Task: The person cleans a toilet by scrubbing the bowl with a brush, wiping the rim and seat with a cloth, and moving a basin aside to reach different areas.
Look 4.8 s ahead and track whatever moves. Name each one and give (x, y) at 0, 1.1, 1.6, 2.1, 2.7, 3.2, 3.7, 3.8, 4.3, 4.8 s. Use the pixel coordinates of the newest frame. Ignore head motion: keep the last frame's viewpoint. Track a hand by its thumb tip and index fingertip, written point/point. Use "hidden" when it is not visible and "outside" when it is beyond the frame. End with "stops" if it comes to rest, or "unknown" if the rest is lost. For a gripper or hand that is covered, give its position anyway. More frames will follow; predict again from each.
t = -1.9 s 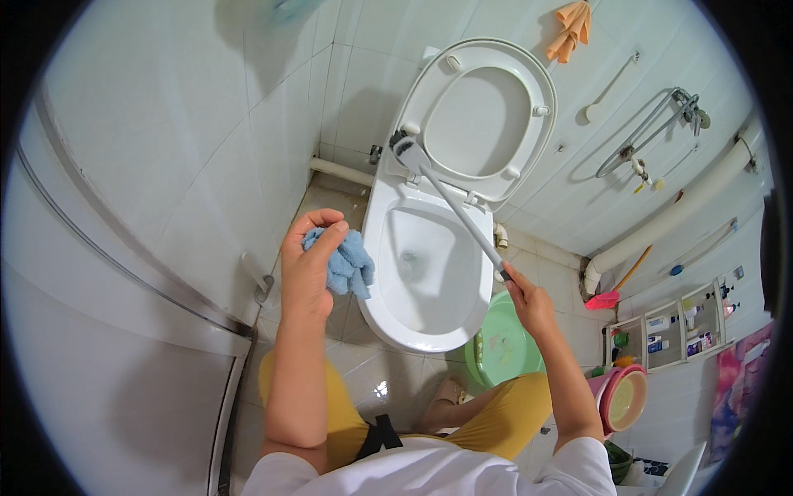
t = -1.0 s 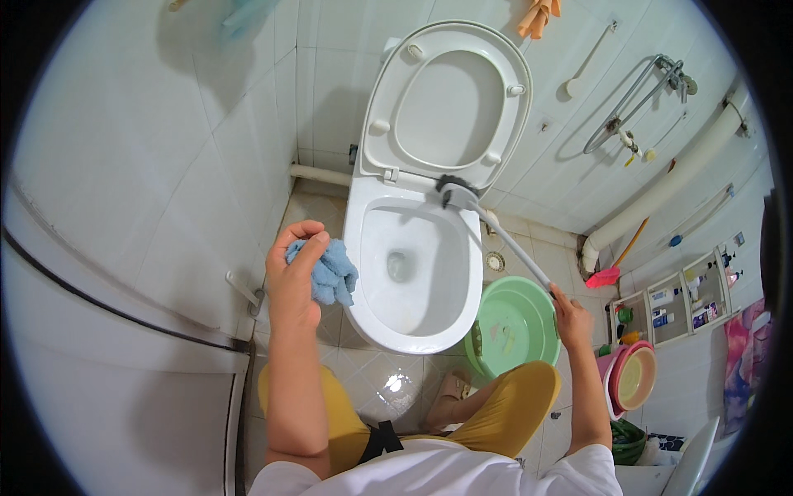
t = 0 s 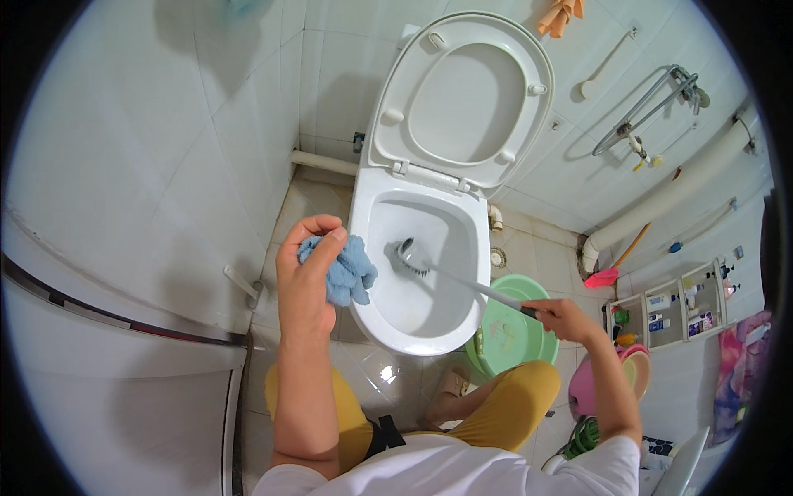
grey long-handled toilet brush: (471, 284) (533, 224) (518, 244) (525, 200) (545, 172) (580, 120) (522, 84) (543, 84) (528, 76) (576, 135)
blue cleaning cloth: (344, 269) (356, 271) (375, 267) (361, 270) (366, 272) (373, 272) (351, 277) (353, 277) (363, 272) (360, 277)
left hand: (342, 232)/(336, 226) (348, 230)/(341, 224) (371, 226)/(364, 218) (360, 232)/(351, 224) (366, 233)/(358, 226) (366, 233)/(358, 227) (347, 240)/(339, 232) (353, 240)/(346, 232) (364, 238)/(357, 229) (361, 238)/(354, 231)
right hand: (541, 313)/(528, 299) (541, 320)/(548, 310) (513, 329)/(518, 316) (511, 281)/(513, 274) (546, 257)/(534, 260) (626, 204)/(626, 204) (600, 162)/(607, 172) (613, 165)/(620, 172) (614, 147)/(623, 159) (614, 217)/(607, 224)

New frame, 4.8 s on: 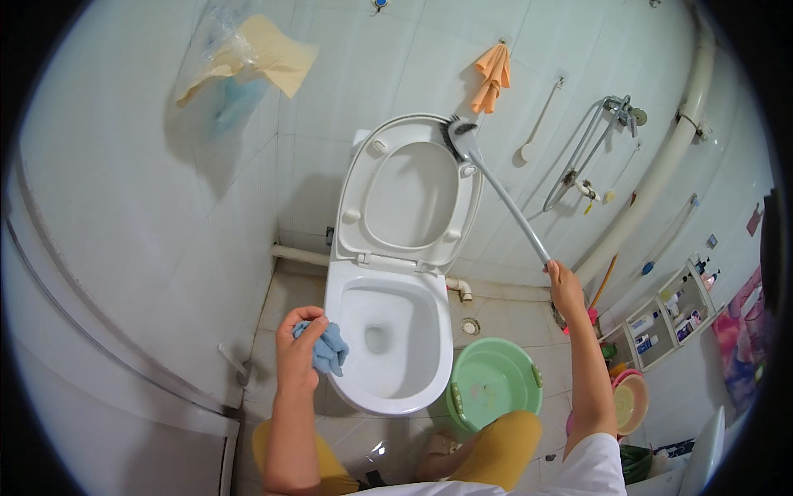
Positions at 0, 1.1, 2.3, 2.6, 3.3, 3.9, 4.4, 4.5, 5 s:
grey long-handled toilet brush: (506, 201) (453, 144) (416, 219) (424, 356) (395, 330) (405, 333) (416, 329) (414, 332) (364, 313)
blue cleaning cloth: (326, 347) (350, 335) (337, 341) (305, 344) (301, 343) (398, 358) (430, 340) (430, 349) (367, 395)
left hand: (323, 317)/(318, 312) (350, 309)/(346, 305) (332, 312)/(329, 307) (301, 314)/(297, 309) (293, 312)/(290, 307) (399, 364)/(388, 334) (426, 331)/(424, 316) (426, 330)/(425, 322) (381, 359)/(377, 346)
right hand: (551, 262)/(548, 271) (534, 151)/(546, 160) (486, 226)/(508, 227) (495, 354)/(499, 352) (426, 318)/(426, 322) (423, 329)/(426, 326) (408, 312)/(420, 323) (400, 315)/(419, 323) (333, 302)/(350, 322)

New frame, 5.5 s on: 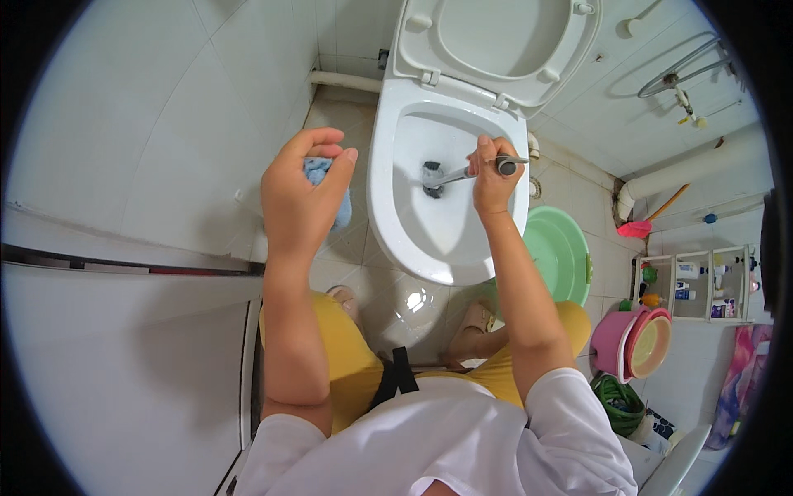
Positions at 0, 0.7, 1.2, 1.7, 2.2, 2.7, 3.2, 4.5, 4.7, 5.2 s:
grey long-handled toilet brush: (462, 174) (514, 257) (555, 352) (564, 259) (473, 211) (473, 216) (481, 228) (565, 197) (569, 220) (517, 150)
blue cleaning cloth: (330, 188) (451, 246) hidden hidden hidden (411, 231) (394, 211) (412, 201) (387, 211) (404, 197)
left hand: (349, 155)/(335, 138) (468, 256)/(490, 200) (512, 321)/(508, 314) (534, 235)/(540, 226) (442, 237)/(452, 209) (424, 220)/(426, 180) (402, 188)/(395, 155) (423, 189)/(419, 159) (393, 193)/(386, 162) (416, 194)/(413, 164)
right hand: (481, 136)/(480, 162) (716, 353)/(648, 336) (671, 438)/(646, 445) (603, 364)/(601, 364) (484, 216)/(488, 238) (514, 269)/(503, 251) (502, 259)/(497, 229) (605, 267)/(603, 242) (617, 299)/(614, 275) (584, 217)/(577, 194)

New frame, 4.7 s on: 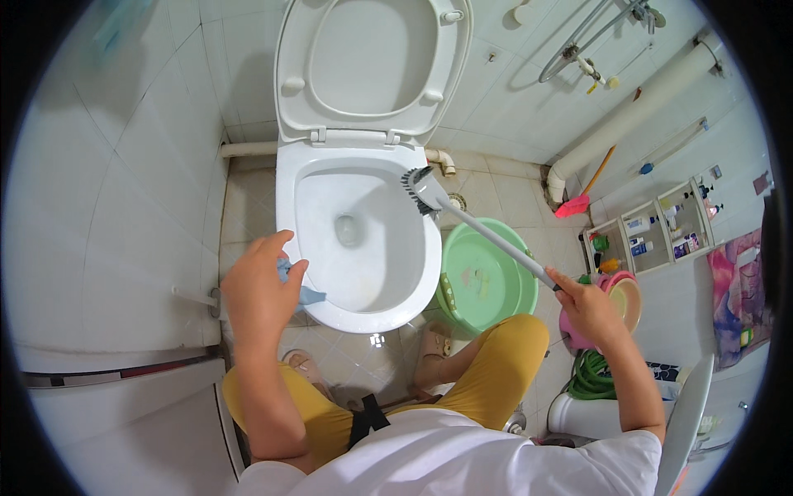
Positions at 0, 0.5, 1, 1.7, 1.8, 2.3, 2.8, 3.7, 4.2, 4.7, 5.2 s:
grey long-handled toilet brush: (491, 236) (422, 182) (400, 184) (430, 182) (456, 169) (432, 223) (391, 221) (409, 264) (379, 279) (377, 281) (385, 279)
blue cleaning cloth: (299, 284) (311, 267) (310, 263) (327, 269) (318, 257) (283, 264) (250, 277) (361, 296) (345, 303) (331, 309) (338, 314)
green plastic basin: (487, 274) (487, 274) (487, 274) (487, 274) (487, 274) (487, 274) (487, 274) (487, 274) (487, 274) (491, 273) (497, 249)
left hand: (300, 266)/(287, 238) (321, 261)/(312, 233) (324, 266)/(315, 237) (334, 257)/(324, 228) (329, 256)/(318, 228) (281, 243)/(264, 217) (246, 256)/(229, 230) (379, 291)/(376, 264) (377, 329)/(383, 287) (376, 324)/(385, 298) (382, 320)/(390, 303)
right hand: (562, 297)/(553, 274) (507, 228)/(493, 207) (482, 229)/(472, 208) (519, 236)/(507, 217) (531, 231)/(521, 211) (516, 256)/(504, 238) (435, 210)/(436, 211) (409, 323)/(396, 297) (503, 335)/(502, 337) (500, 317)/(498, 317) (535, 237)/(532, 242)

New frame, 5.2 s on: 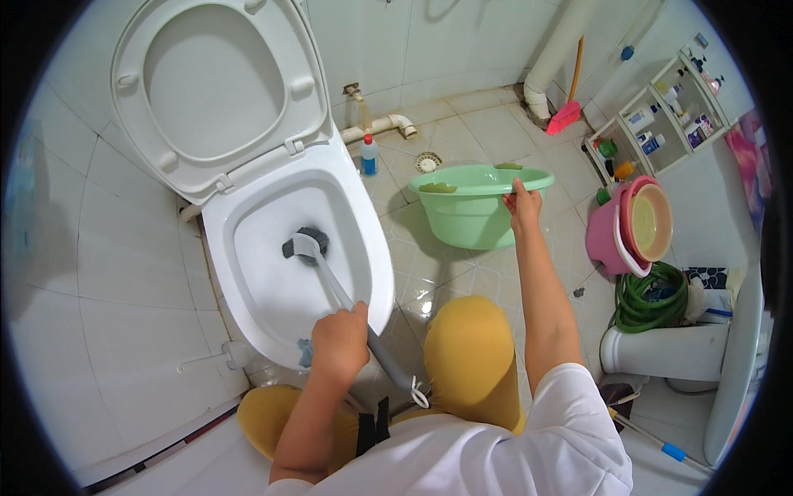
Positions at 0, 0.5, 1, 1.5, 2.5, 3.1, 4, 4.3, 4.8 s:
grey long-handled toilet brush: (343, 299) (346, 299) (346, 302) (344, 298) (347, 302) (343, 297) (289, 276) (297, 287) (320, 290)
blue cleaning cloth: (306, 352) (313, 354) (316, 357) (325, 370) (322, 352) (330, 312) (293, 306) (278, 304) (278, 321)
green plastic basin: (480, 203) (486, 208) (483, 199) (484, 146) (519, 203) (525, 257) stops
left hand: (354, 342)/(355, 324) (359, 342)/(359, 320) (357, 343)/(357, 321) (362, 345)/(361, 324) (359, 339)/(360, 320) (359, 330)/(359, 315) (291, 342)/(266, 311) (232, 355)/(199, 323) (226, 361)/(195, 332)
right hand: (516, 177)/(516, 183) (535, 210)/(536, 217) (524, 183)/(532, 185) (484, 137)/(496, 131) (539, 237)/(551, 235) (525, 299)/(524, 289) (293, 239)/(312, 249) (320, 233)/(345, 246) (383, 210)/(413, 232)

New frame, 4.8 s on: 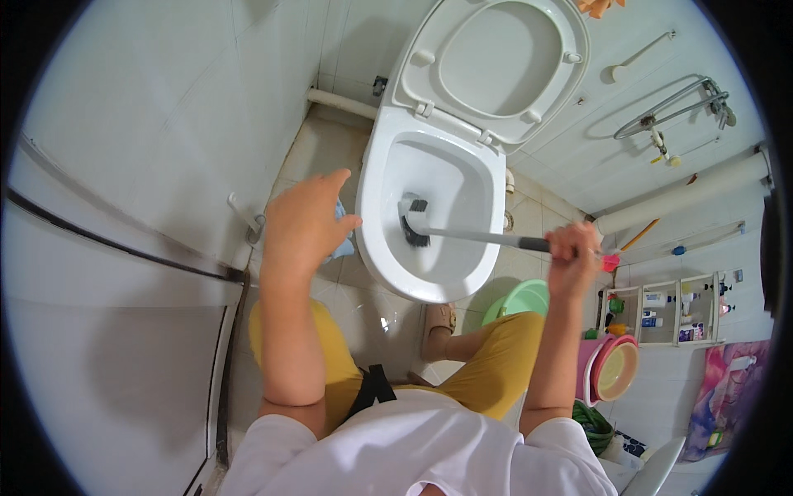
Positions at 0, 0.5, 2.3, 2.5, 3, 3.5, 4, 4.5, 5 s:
grey long-handled toilet brush: (483, 237) (471, 273) hidden (435, 231) (481, 250) (461, 253) (470, 249) (532, 209) (517, 189)
blue cleaning cloth: (339, 236) (328, 235) (515, 332) stops
left hand: (352, 224)/(340, 177) (370, 219)/(368, 178) (406, 229)/(398, 230) (383, 250)/(370, 243) (456, 251)/(457, 257) (477, 266)/(476, 267) (475, 282)/(458, 262) (448, 304)/(457, 269) (430, 307)/(444, 281)
right hand: (578, 226)/(579, 246) (457, 331)/(465, 336) (390, 320)/(398, 293) (434, 326)/(443, 288) (454, 353)/(470, 336) (512, 343)/(508, 294) (475, 347)/(483, 306) (568, 302)/(570, 279) (563, 259)/(563, 238)

